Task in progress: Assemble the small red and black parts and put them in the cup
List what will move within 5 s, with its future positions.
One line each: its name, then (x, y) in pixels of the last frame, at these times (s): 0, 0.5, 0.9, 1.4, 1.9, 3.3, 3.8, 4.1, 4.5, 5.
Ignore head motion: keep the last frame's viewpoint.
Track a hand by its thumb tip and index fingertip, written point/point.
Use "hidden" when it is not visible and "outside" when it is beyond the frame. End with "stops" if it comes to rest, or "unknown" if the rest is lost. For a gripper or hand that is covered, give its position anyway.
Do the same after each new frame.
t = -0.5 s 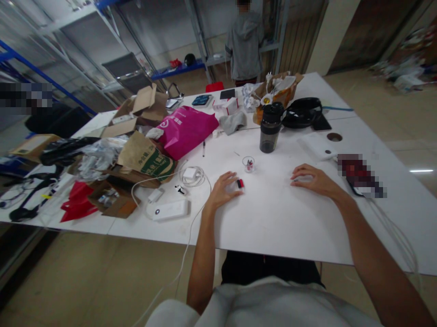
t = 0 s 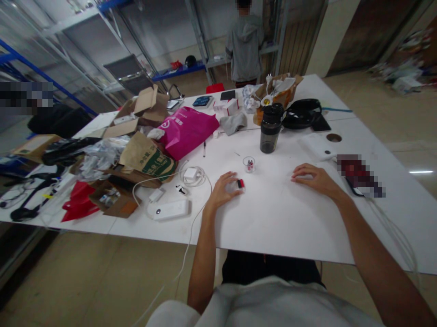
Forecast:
small black tube part: (238, 183) (228, 173) (222, 171) (239, 157) (242, 118) (244, 127) stops
left hand: (242, 192)/(239, 180) (233, 182)/(228, 169) (227, 177)/(227, 168) (234, 160)/(236, 157) (238, 125)/(236, 116) (240, 133)/(239, 121) (243, 135)/(241, 123) (244, 137)/(241, 124) (241, 134)/(240, 124) (241, 134)/(238, 121)
right hand: (292, 180)/(293, 179) (301, 164)/(303, 164) (304, 159)/(307, 163) (282, 153)/(284, 150) (261, 117)/(263, 110) (254, 130)/(253, 126) (251, 132)/(253, 129) (251, 132)/(253, 129) (251, 131)/(253, 133) (252, 130)/(253, 127)

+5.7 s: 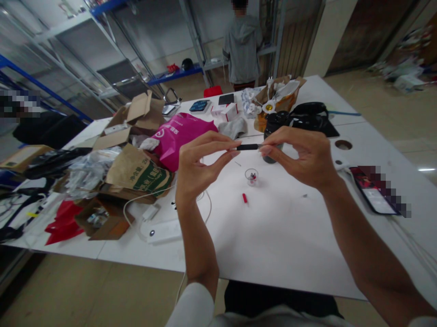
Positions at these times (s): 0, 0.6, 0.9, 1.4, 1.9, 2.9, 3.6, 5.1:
small black tube part: (248, 147) (247, 144) (249, 146) (249, 146) (244, 152) (248, 166) (249, 173) (249, 176)
left hand: (246, 158)/(242, 143) (245, 156)/(243, 142) (244, 152)/(243, 144) (248, 154)/(245, 147) (252, 160)/(243, 163) (234, 164)/(229, 160) stops
right hand: (259, 153)/(261, 152) (263, 146)/(263, 154) (260, 152)/(260, 147) (258, 148)/(260, 148) (238, 145)/(240, 146) (247, 162)/(247, 165) (249, 169)/(250, 174) (249, 174)/(249, 175)

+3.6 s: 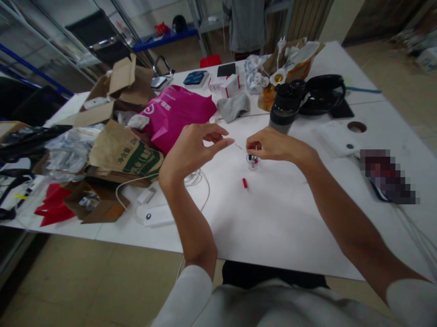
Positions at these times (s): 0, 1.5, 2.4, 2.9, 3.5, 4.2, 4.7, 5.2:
tiny metal spring: (310, 182) (310, 182) (310, 182) (310, 182) (310, 182) (306, 182) (314, 174) (315, 173)
left hand: (236, 142)/(231, 141) (235, 141)/(231, 141) (238, 140)/(231, 141) (235, 141)/(231, 141) (245, 170)/(236, 177) (250, 186)/(241, 192) (247, 189)/(243, 191) (244, 188)/(243, 188)
right hand: (251, 152)/(251, 157) (250, 158)/(250, 159) (249, 159)/(249, 160) (250, 157)/(250, 159) (295, 147)/(294, 147) (306, 182)/(316, 186) (312, 175)/(312, 175) (314, 174)/(313, 171)

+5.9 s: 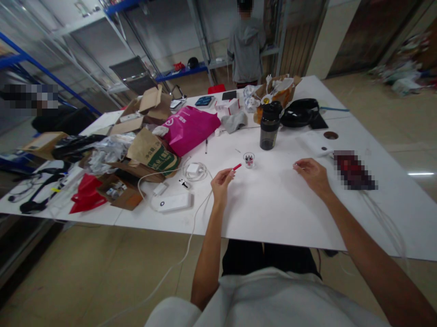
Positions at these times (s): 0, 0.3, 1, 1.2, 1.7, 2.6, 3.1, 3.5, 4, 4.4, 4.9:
small red tube part: (237, 167) (236, 167) (238, 133) (240, 120) (243, 121) (248, 123) (249, 123) (250, 123) (251, 122) stops
tiny metal spring: (294, 163) (295, 162) (270, 131) (259, 114) (253, 116) hidden hidden hidden hidden hidden hidden
left hand: (234, 172)/(232, 170) (231, 172)/(230, 170) (230, 136)/(230, 136) (230, 121)/(230, 120) (232, 121)/(230, 119) (241, 127)/(237, 123) (242, 127)/(238, 123) stops
right hand: (293, 166)/(297, 164) (294, 165)/(296, 164) (272, 138)/(272, 134) (262, 123)/(263, 120) (255, 133)/(256, 126) (258, 127)/(258, 123) (256, 129)/(257, 123) (256, 129)/(257, 122) (258, 123)/(258, 120) (253, 129)/(257, 120) (257, 122)/(259, 119)

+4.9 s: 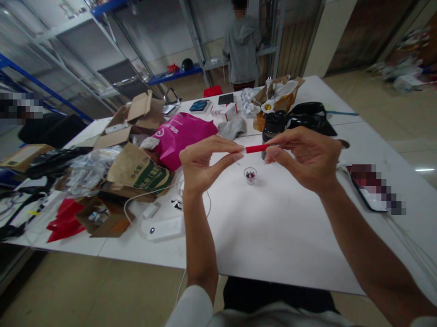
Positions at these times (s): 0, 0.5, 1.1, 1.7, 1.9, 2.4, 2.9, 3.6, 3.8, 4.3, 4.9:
small red tube part: (257, 148) (260, 149) (250, 143) (254, 146) (256, 146) (252, 144) (253, 144) (259, 151) (262, 155) (262, 157) (252, 157)
left hand: (248, 159)/(239, 151) (250, 158)/(245, 151) (237, 145)/(234, 140) (244, 152)/(236, 145) (246, 153)/(238, 147) (241, 148)/(237, 143) (241, 149)/(238, 143) (260, 159)/(254, 155) (266, 160)/(261, 159) (265, 164)/(261, 164) (249, 171)/(247, 171)
right hand: (265, 153)/(268, 147) (267, 148)/(273, 160) (267, 154)/(268, 136) (266, 154)/(267, 148) (268, 153)/(270, 153) (265, 154)/(267, 142) (265, 154)/(267, 141) (263, 160)/(267, 150) (263, 158)/(267, 153) (258, 153)/(264, 153) (247, 154)/(253, 155)

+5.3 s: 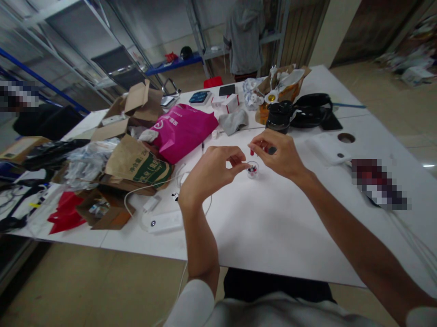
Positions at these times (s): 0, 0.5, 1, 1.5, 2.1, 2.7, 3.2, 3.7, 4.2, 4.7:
small red tube part: (252, 152) (250, 155) (250, 159) (251, 159) (251, 163) (252, 164) (252, 165) (253, 166) stops
left hand: (251, 166)/(247, 167) (248, 167)/(240, 168) (239, 166)/(233, 167) (241, 165)/(234, 166) (241, 166)/(235, 166) (244, 165)/(237, 167) (244, 164)/(238, 168) (247, 166)/(239, 168) (246, 165)/(239, 169) (242, 164)/(238, 169)
right hand: (247, 147)/(252, 150) (246, 151)/(251, 154) (248, 154)/(251, 157) (250, 155)/(252, 158) (250, 158)/(251, 160) (250, 159)/(251, 160) (250, 160)/(251, 162) stops

